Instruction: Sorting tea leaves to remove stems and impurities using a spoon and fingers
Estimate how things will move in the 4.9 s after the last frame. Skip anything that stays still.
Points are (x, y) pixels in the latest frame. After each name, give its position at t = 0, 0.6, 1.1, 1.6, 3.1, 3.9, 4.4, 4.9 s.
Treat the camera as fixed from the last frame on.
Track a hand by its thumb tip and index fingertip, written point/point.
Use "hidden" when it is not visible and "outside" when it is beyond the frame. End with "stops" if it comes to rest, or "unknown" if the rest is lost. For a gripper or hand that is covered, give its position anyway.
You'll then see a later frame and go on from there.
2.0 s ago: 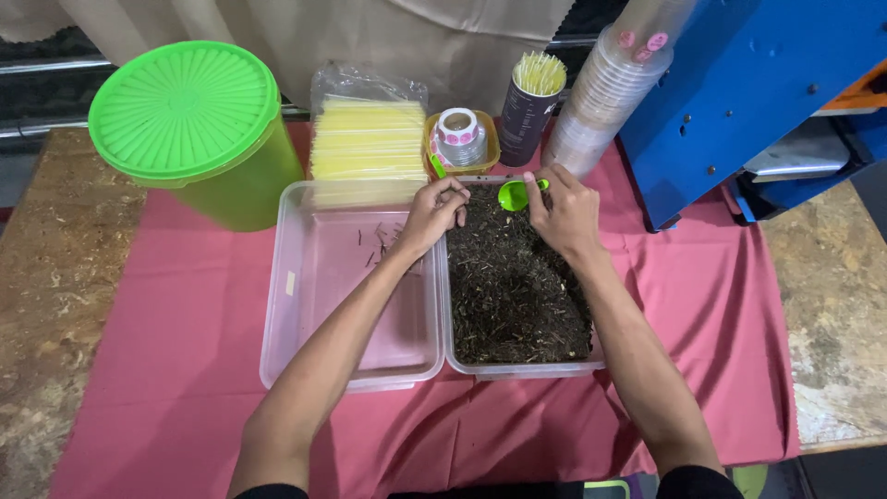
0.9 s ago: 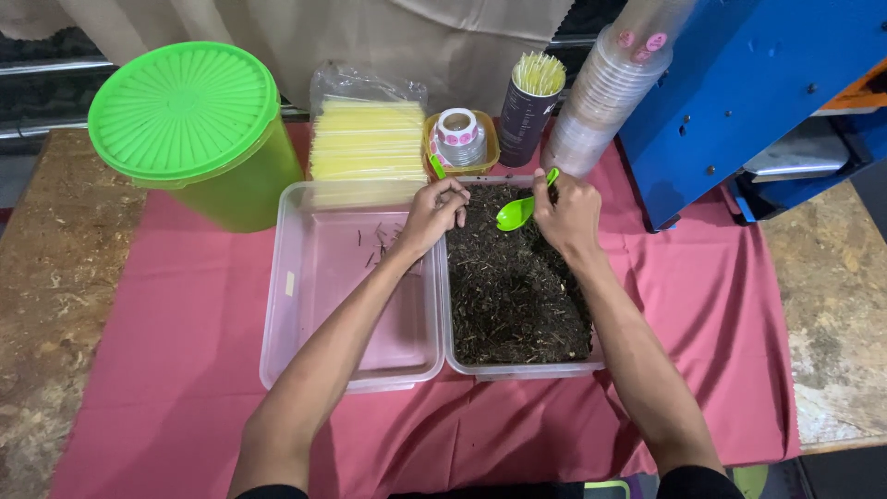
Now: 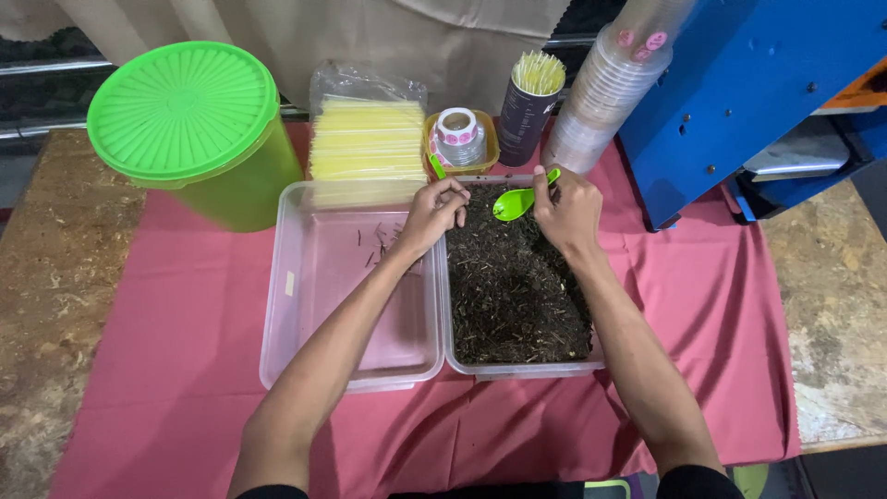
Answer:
left hand: (467, 196)/(470, 201) (480, 215)/(485, 203) (484, 221)/(489, 204) (485, 223)/(492, 210) (484, 225)/(485, 212) (489, 216)/(488, 205) (481, 210)/(487, 195) (482, 217)/(488, 198)

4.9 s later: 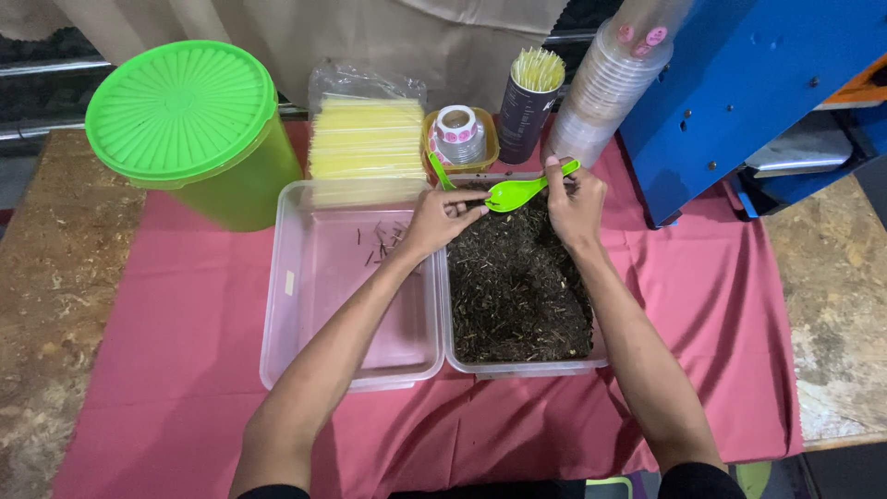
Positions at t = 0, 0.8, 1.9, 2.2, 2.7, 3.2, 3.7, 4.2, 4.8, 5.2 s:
left hand: (482, 214)/(488, 195) (473, 209)/(483, 188) (470, 212)/(480, 201) (472, 216)/(488, 202) (477, 221)/(488, 209) (478, 219)/(489, 211) (471, 206)/(476, 195) (475, 203)/(480, 195) (439, 210)/(443, 206) (419, 238)/(417, 233)
right hand: (556, 162)/(545, 178) (556, 164)/(547, 178) (542, 168)/(535, 188) (548, 167)/(537, 185) (546, 165)/(534, 182) (548, 164)/(537, 182) (521, 183)/(523, 188) (533, 169)/(533, 185) stops

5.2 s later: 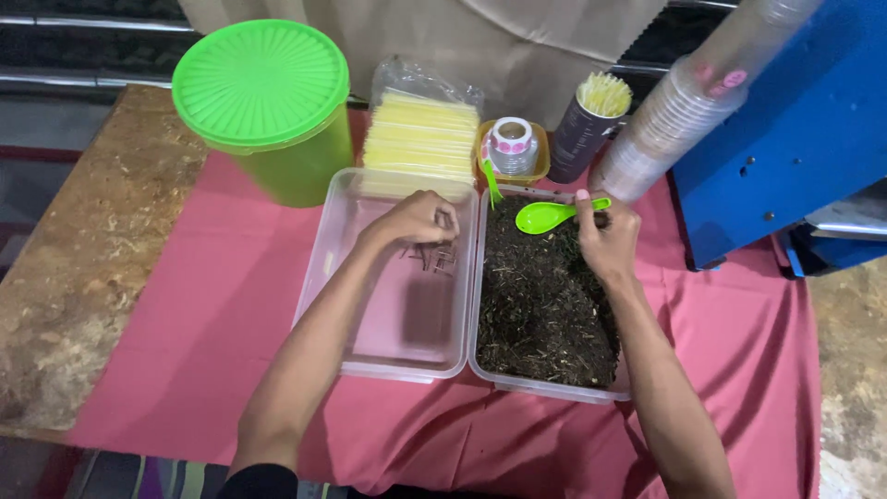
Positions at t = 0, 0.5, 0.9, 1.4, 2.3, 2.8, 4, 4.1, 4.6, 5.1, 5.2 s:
green plastic spoon: (560, 212) (565, 215) (561, 212) (555, 197) (556, 193) (561, 196) (575, 199) (572, 199) (572, 204) (562, 208) (558, 209)
green plastic fork: (492, 182) (492, 182) (489, 180) (483, 184) (480, 177) (483, 175) stops
left hand: (458, 238)/(456, 234) (476, 213)/(480, 196) (489, 201)/(491, 192) (493, 207)/(480, 197) (484, 199)/(465, 195) (486, 191)/(473, 199) (508, 203)/(510, 198) (509, 204)/(511, 199) stops
right hand: (581, 194)/(576, 209) (587, 190)/(575, 205) (581, 184)/(570, 197) (574, 167)/(562, 182) (574, 163)/(564, 180) (578, 166)/(570, 185) (585, 155)/(595, 184) (581, 156)/(592, 185) (584, 158)/(591, 193) (580, 160)/(577, 192) (574, 160)/(575, 191)

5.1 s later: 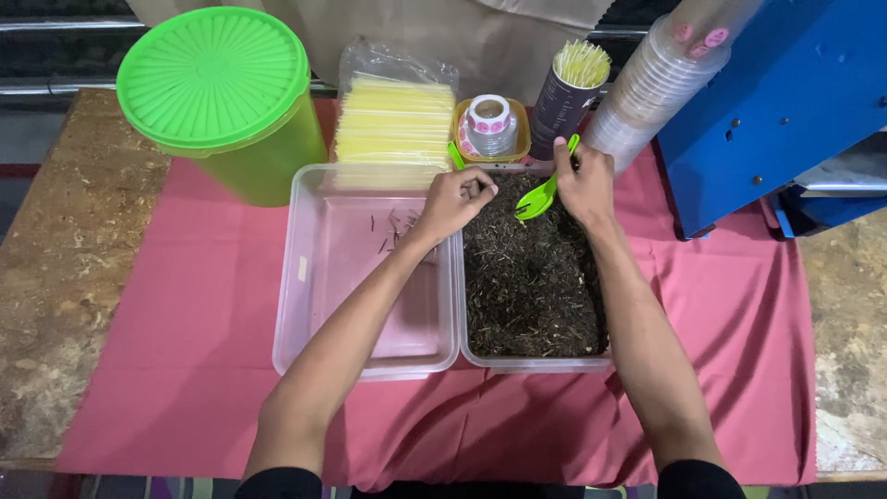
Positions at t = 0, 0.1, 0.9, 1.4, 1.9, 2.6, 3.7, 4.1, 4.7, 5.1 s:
green plastic spoon: (546, 190) (542, 191) (542, 172) (542, 169) (546, 171) (549, 168) (540, 207) (542, 182) (546, 166) (533, 198)
left hand: (492, 192)/(495, 189) (491, 195)/(495, 191) (492, 196)/(505, 171) (491, 196)/(504, 181) (494, 193)/(504, 182) (497, 189)/(495, 186) (495, 188)/(493, 187) (494, 180)/(493, 177) (486, 174)/(487, 174) (487, 175)/(487, 175)
right hand: (561, 138)/(561, 172) (556, 139)/(558, 171) (569, 135)/(552, 158) (568, 134)/(553, 157) (571, 132)/(556, 154) (543, 146)/(557, 158) (528, 160)/(539, 186) (540, 145)/(548, 170) (548, 141)/(563, 161) (529, 153)/(545, 186)

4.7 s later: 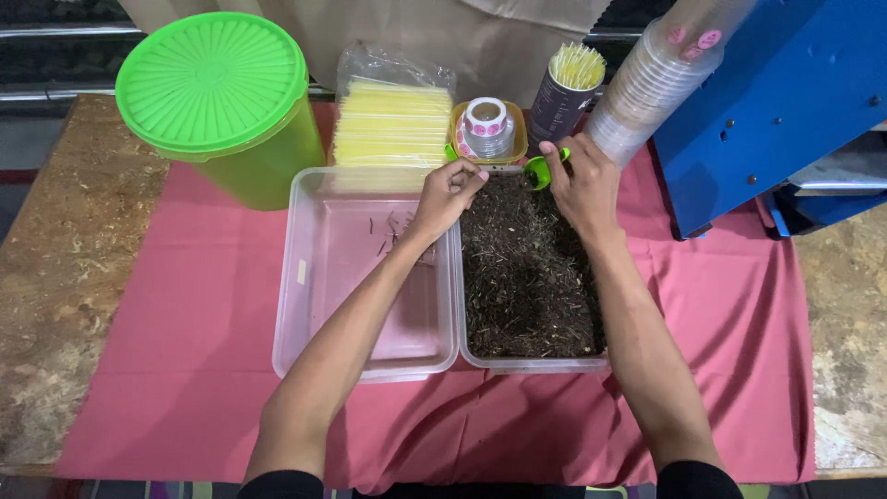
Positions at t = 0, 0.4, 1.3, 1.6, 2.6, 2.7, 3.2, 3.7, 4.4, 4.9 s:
green plastic spoon: (543, 168) (531, 199) (518, 170) (528, 175) (504, 233) (518, 222) (542, 177) (557, 163) (528, 171) (528, 178)
left hand: (483, 176)/(484, 176) (485, 177)/(484, 177) (464, 160)/(469, 160) (467, 162)/(471, 164) (472, 165)/(474, 167) (473, 163)/(475, 166) (473, 166)/(475, 168) (474, 168)/(475, 169) (490, 194)/(496, 186) (491, 195)/(498, 188)
right hand: (545, 143)/(559, 162) (526, 155)/(542, 187) (529, 161)/(515, 163) (535, 164)/(526, 175) (512, 223)/(498, 229) (521, 207)/(513, 220) (553, 155)/(545, 168) (549, 148)/(558, 147) (529, 164)/(533, 163) (528, 164)/(533, 164)

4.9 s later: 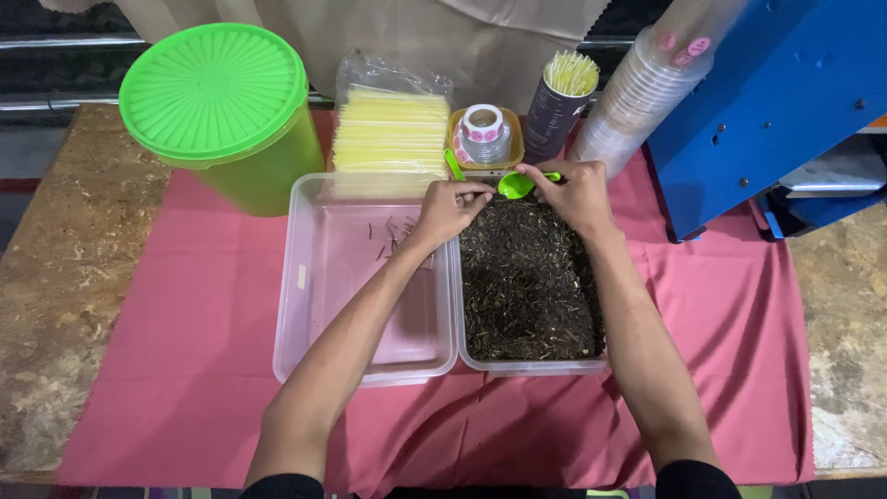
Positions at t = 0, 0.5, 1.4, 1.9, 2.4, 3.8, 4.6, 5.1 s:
green plastic spoon: (524, 183) (538, 172) (530, 184) (524, 186) (517, 184) (529, 177) stops
left hand: (488, 199)/(494, 193) (486, 198)/(493, 190) (486, 198)/(493, 190) (481, 185)/(484, 177) (483, 184)/(484, 178) (484, 203)/(495, 189) (482, 210)/(499, 195) (487, 216)/(498, 203)
right hand: (524, 169)/(529, 169) (545, 154)/(544, 160) (539, 157)/(549, 174) (532, 166)/(530, 180) (524, 166)/(527, 173) (542, 153)/(536, 167) stops

